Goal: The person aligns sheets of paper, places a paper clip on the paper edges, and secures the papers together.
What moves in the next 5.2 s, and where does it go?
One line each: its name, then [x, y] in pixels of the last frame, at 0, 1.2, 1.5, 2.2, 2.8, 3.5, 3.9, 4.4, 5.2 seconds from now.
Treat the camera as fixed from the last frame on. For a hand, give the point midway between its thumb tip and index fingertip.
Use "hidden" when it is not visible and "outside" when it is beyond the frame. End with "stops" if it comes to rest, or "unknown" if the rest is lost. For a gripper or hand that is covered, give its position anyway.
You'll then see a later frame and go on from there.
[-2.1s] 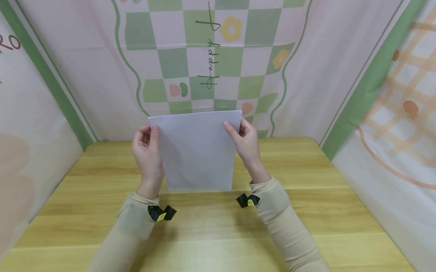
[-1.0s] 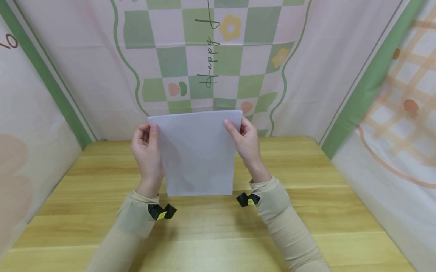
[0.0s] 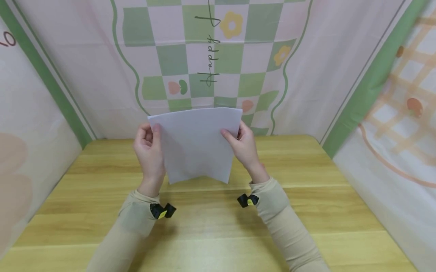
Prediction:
right hand: [232, 125] [232, 125] [233, 125] [235, 127] [240, 134] [248, 143] [253, 147] [257, 149] [263, 153]

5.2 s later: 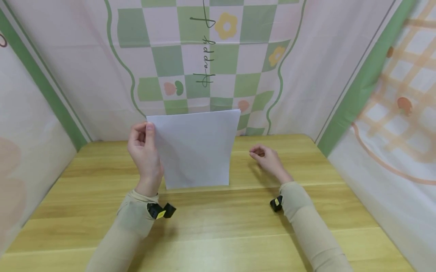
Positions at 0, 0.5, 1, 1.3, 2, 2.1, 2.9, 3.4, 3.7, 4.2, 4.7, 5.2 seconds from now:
right hand: [259, 152] [263, 156] [266, 158] [266, 160] [267, 162] [267, 162] [268, 165] stops

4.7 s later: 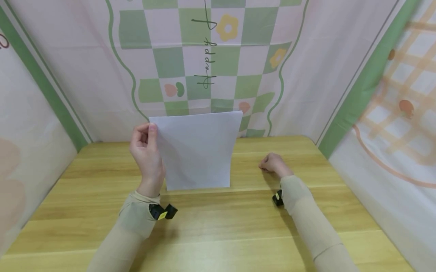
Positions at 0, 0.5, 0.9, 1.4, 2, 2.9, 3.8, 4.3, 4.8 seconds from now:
small red paper clip: [260, 168] [261, 167] [262, 167] [262, 163] [258, 157] [256, 154] [252, 151] [249, 148] [243, 143]
right hand: [270, 167] [271, 166] [272, 164] [271, 159] [267, 154] [265, 150] [262, 146] [259, 144] [252, 138]

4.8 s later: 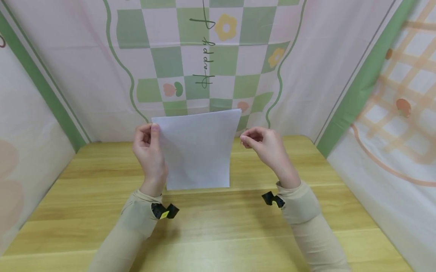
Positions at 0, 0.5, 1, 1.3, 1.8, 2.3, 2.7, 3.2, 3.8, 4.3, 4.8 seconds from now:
small red paper clip: [241, 142] [232, 136] [223, 130] [219, 126] [210, 122] [203, 120] [198, 117] [190, 114] [185, 115] [181, 116] [179, 117]
left hand: [166, 124] [166, 124] [169, 125] [171, 125] [172, 125] [174, 126] stops
right hand: [251, 138] [242, 131] [233, 126] [228, 122] [220, 117] [212, 115] [207, 112] [200, 108] [195, 108] [191, 109] [189, 111]

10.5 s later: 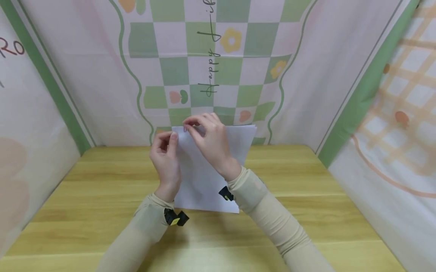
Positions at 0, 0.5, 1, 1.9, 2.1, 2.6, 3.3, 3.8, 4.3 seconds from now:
right hand: [194, 124] [194, 126] [194, 126] [195, 127] [196, 126] [213, 124] [241, 118] [252, 120] [248, 135]

